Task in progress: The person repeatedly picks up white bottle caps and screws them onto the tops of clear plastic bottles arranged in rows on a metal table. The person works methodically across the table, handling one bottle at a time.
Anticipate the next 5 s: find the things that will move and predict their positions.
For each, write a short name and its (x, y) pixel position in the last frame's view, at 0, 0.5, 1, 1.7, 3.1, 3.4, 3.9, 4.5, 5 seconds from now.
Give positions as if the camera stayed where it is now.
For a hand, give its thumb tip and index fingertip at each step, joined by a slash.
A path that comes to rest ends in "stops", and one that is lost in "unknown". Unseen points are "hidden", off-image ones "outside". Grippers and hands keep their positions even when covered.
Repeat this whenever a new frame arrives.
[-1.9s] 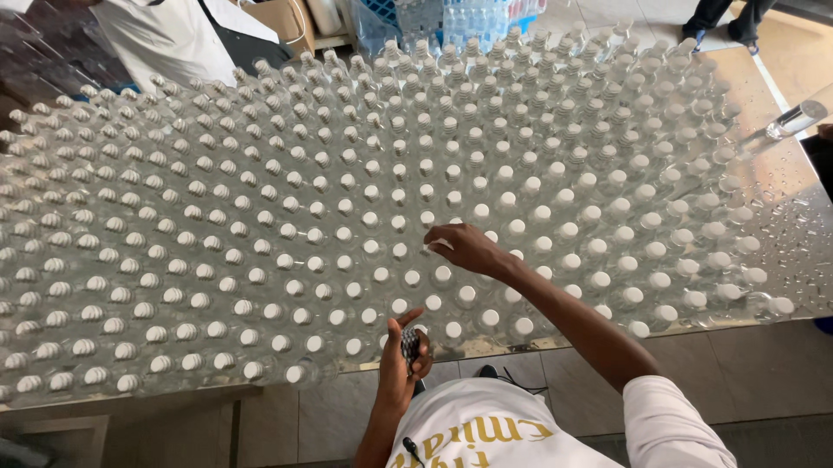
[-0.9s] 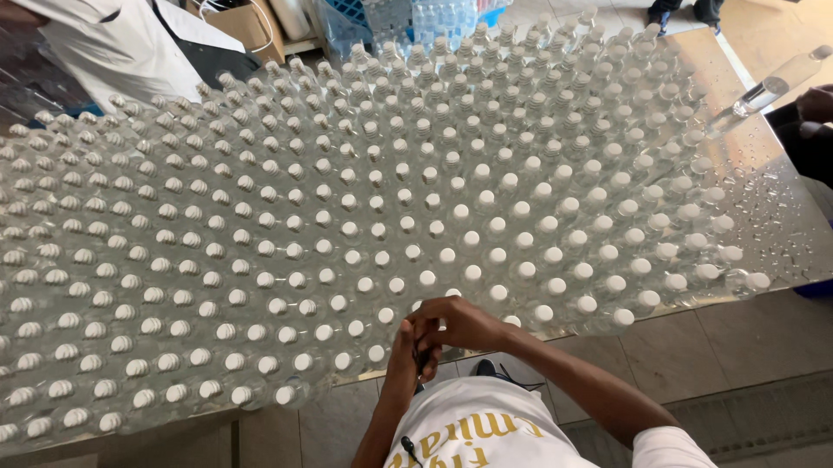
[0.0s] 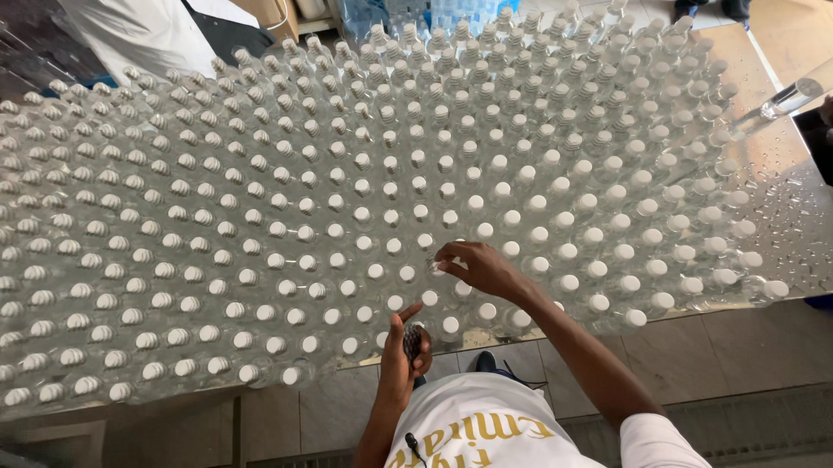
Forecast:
stack of striped clear cap seals: (413, 342) (422, 340) (421, 341) (420, 342) (440, 356) (445, 348) (436, 341) (421, 347) (423, 347)
left hand: (395, 318)/(424, 304) (406, 317)/(436, 307) (403, 317)/(433, 307) (404, 319)/(434, 308) (423, 316)/(460, 328) (432, 314)/(468, 324) (422, 317)/(454, 310) (403, 323)/(435, 312) (408, 322)/(441, 311)
right hand: (440, 266)/(438, 262) (441, 273)/(429, 252) (435, 271)/(429, 261) (443, 272)/(432, 260) (444, 342)/(434, 331) (454, 331)/(439, 321) (481, 275)/(475, 265) (470, 285)/(462, 279) (468, 297)/(459, 277)

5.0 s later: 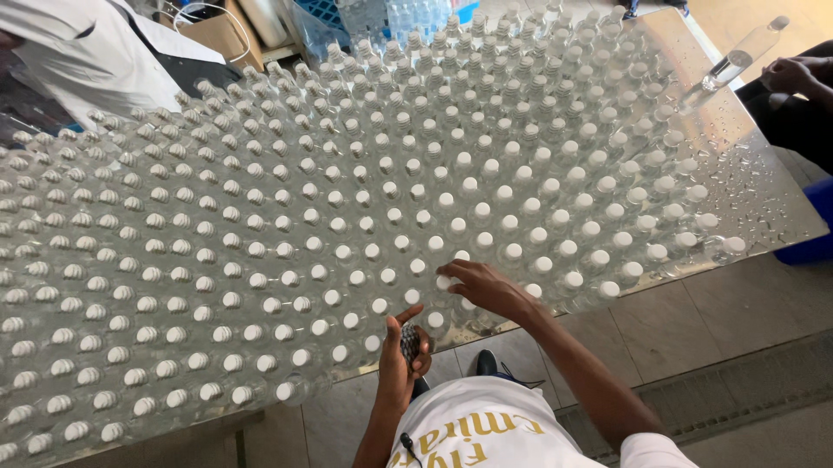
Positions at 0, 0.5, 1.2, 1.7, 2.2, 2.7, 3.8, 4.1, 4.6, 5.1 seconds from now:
stack of striped clear cap seals: (409, 342) (406, 344) (428, 359) (432, 364) (423, 356) (412, 362) (426, 353) (442, 345) (471, 344) (473, 340)
clear cap seal band: hidden hidden hidden (438, 344) (461, 303) (470, 299) (470, 301) (470, 300) hidden hidden
left hand: (390, 319)/(423, 306) (387, 321)/(421, 309) (411, 323)/(446, 331) (427, 325)/(455, 338) (415, 325)/(441, 324) (405, 331)/(432, 328) (416, 326)/(443, 323) (429, 320)/(456, 317) (452, 321)/(472, 309) (459, 314)/(483, 320)
right hand: (450, 291)/(438, 273) (447, 292)/(441, 274) (433, 346)/(429, 345) (444, 349)/(434, 344) (462, 306)/(459, 296) (469, 289)/(463, 278) (476, 311)/(462, 296) (473, 314)/(459, 294) (483, 322)/(476, 307) (472, 340)/(464, 327)

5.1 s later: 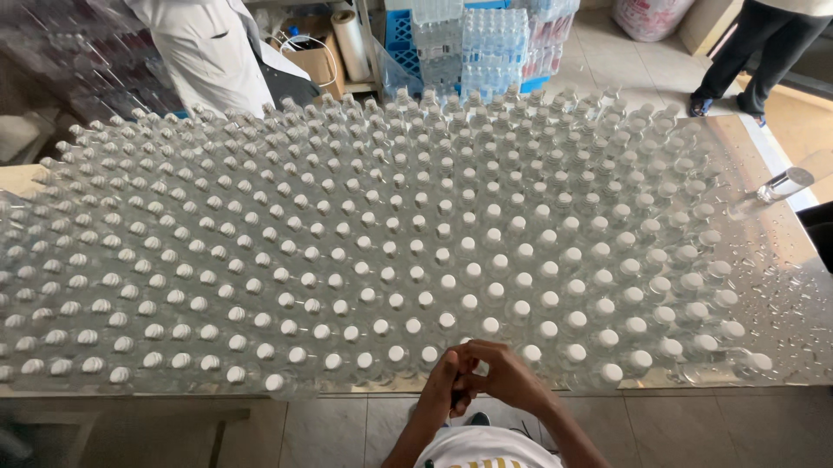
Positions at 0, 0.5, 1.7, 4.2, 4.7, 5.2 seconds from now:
stack of striped clear cap seals: (459, 382) (416, 376) (411, 357) hidden hidden (320, 398)
clear cap seal band: hidden (418, 352) (449, 277) stops
left hand: (451, 352)/(474, 366) (410, 339)/(441, 353) (401, 325)/(434, 327) unknown
right hand: (458, 382)/(454, 366) (419, 361)/(423, 356) (454, 275)/(453, 276) (444, 295)/(444, 283) (451, 295)/(442, 279) (448, 296)/(441, 272)

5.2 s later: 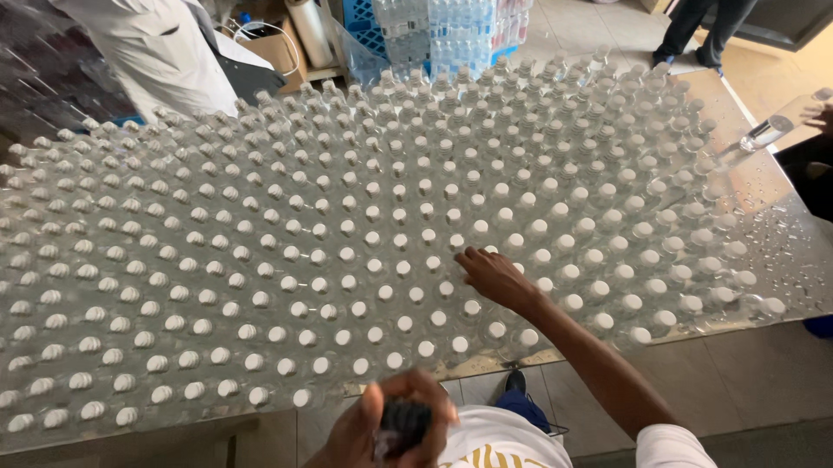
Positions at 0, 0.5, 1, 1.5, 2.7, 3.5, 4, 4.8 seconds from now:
stack of striped clear cap seals: (404, 425) (474, 346) (528, 345) (496, 340) (483, 345) (525, 364) (580, 385) (621, 396)
left hand: (372, 392)/(450, 421) (456, 318)/(473, 304) (513, 313)/(536, 327) (480, 317)/(502, 307) (469, 319)/(497, 316) (527, 332)/(552, 354) (580, 353)/(607, 374) (602, 360)/(628, 359)
right hand: (467, 283)/(457, 260) (481, 352)/(476, 335) (521, 331)/(513, 320) (482, 216)/(477, 206) (485, 240)/(472, 224) (597, 395)/(596, 391) (645, 373)/(665, 346) (660, 390)/(658, 369)

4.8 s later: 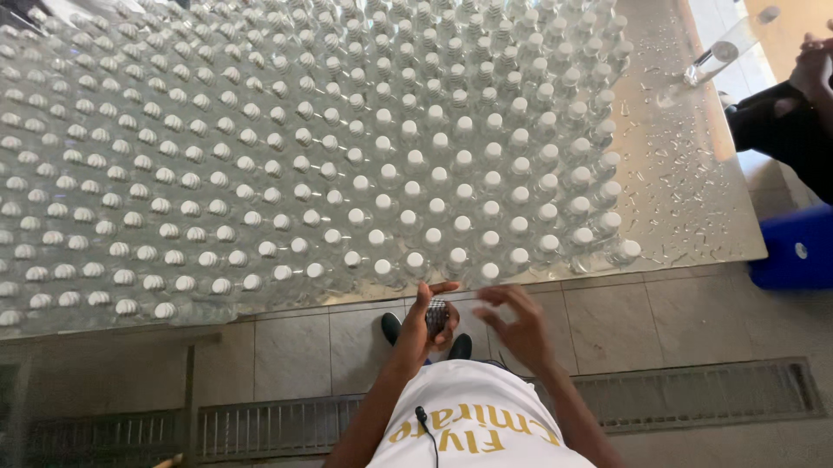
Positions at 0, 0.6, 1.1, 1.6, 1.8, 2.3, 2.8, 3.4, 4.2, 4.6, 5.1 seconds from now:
stack of striped clear cap seals: (436, 317) (371, 312) (300, 282) (285, 265) (284, 265) (296, 270) (313, 269) (305, 268) (309, 267) stops
clear cap seal band: hidden (373, 285) (352, 177) (342, 206) (340, 213) (335, 218) (366, 194) (353, 179) (349, 185) (336, 208) (351, 170)
left hand: (419, 282)/(459, 285) (357, 282)/(392, 283) (287, 255)/(328, 256) (271, 237)/(313, 243) (268, 238)/(311, 241) (277, 243)/(320, 244) (291, 241)/(336, 243) (280, 241)/(329, 241) (286, 240)/(330, 240) (292, 239)/(333, 239) (296, 238)/(333, 239)
right hand: (474, 313)/(476, 294) (378, 288)/(371, 276) (356, 174)/(345, 164) (335, 213)/(334, 204) (332, 217)/(335, 214) (341, 217)/(335, 225) (359, 202)/(368, 170) (354, 183)/(353, 170) (346, 190)/(345, 177) (342, 216)/(339, 181) (353, 173)/(349, 162)

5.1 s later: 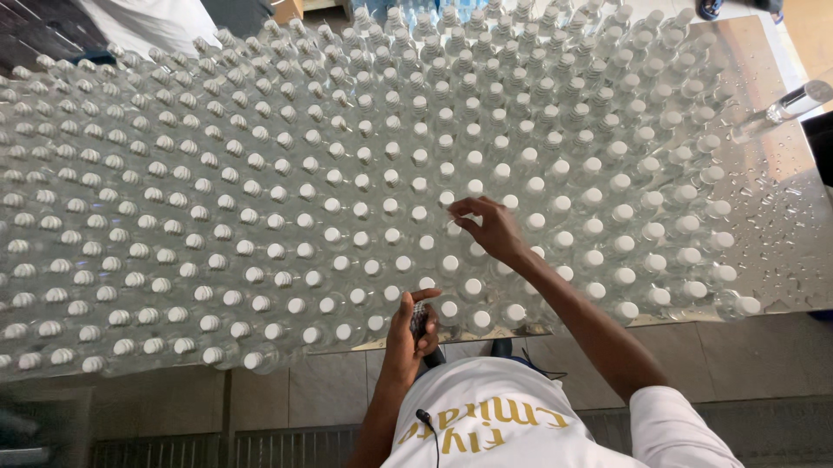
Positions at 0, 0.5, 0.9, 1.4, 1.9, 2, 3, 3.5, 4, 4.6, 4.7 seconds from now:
stack of striped clear cap seals: (419, 320) (413, 318) (416, 319) (422, 316) (429, 315) (431, 313) (461, 303) (439, 312) (432, 321) stops
clear cap seal band: hidden hidden hidden hidden hidden hidden (458, 273) (474, 160) stops
left hand: (404, 293)/(437, 291) (397, 294)/(431, 292) (400, 291)/(434, 289) (412, 289)/(442, 290) (422, 287)/(451, 289) (423, 285)/(452, 288) (446, 273)/(471, 291) (427, 287)/(460, 285) (417, 292)/(451, 290) stops
right hand: (455, 222)/(452, 211) (454, 223)/(445, 218) (449, 226)/(443, 220) (455, 232)/(446, 228) (452, 233)/(440, 226) (454, 234)/(441, 223) (463, 284)/(447, 270) (473, 161)/(469, 149) (474, 155)/(467, 149) (474, 169)/(459, 146) (469, 173)/(459, 143)

